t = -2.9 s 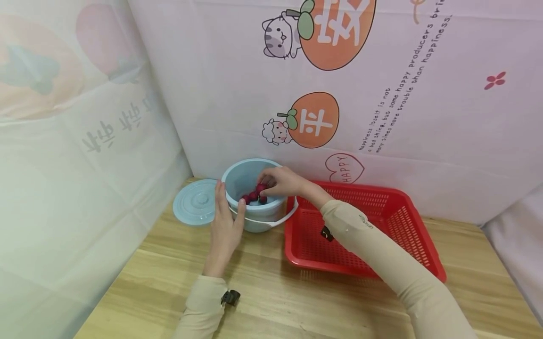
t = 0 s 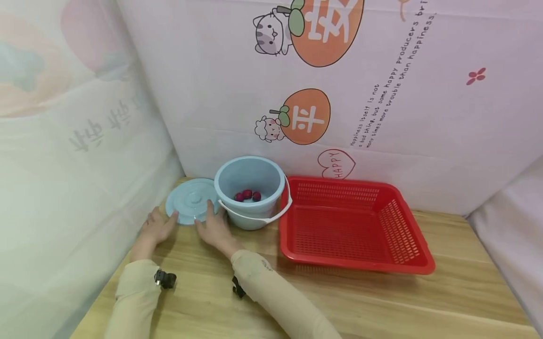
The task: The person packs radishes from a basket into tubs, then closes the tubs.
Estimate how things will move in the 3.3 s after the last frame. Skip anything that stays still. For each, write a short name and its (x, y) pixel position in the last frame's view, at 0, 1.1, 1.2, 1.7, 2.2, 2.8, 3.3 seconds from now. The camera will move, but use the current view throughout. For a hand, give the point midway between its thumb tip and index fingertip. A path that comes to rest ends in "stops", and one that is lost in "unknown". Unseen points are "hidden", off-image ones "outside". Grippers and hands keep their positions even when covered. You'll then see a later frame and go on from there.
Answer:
light blue round lid: (194, 200) (187, 200) (185, 200) (175, 199) (157, 189) (178, 174) (216, 173)
left hand: (170, 210) (176, 201) (174, 201) (168, 207) (145, 199) (162, 189) (197, 187)
right hand: (207, 210) (207, 194) (205, 195) (198, 199) (181, 191) (206, 180) (238, 177)

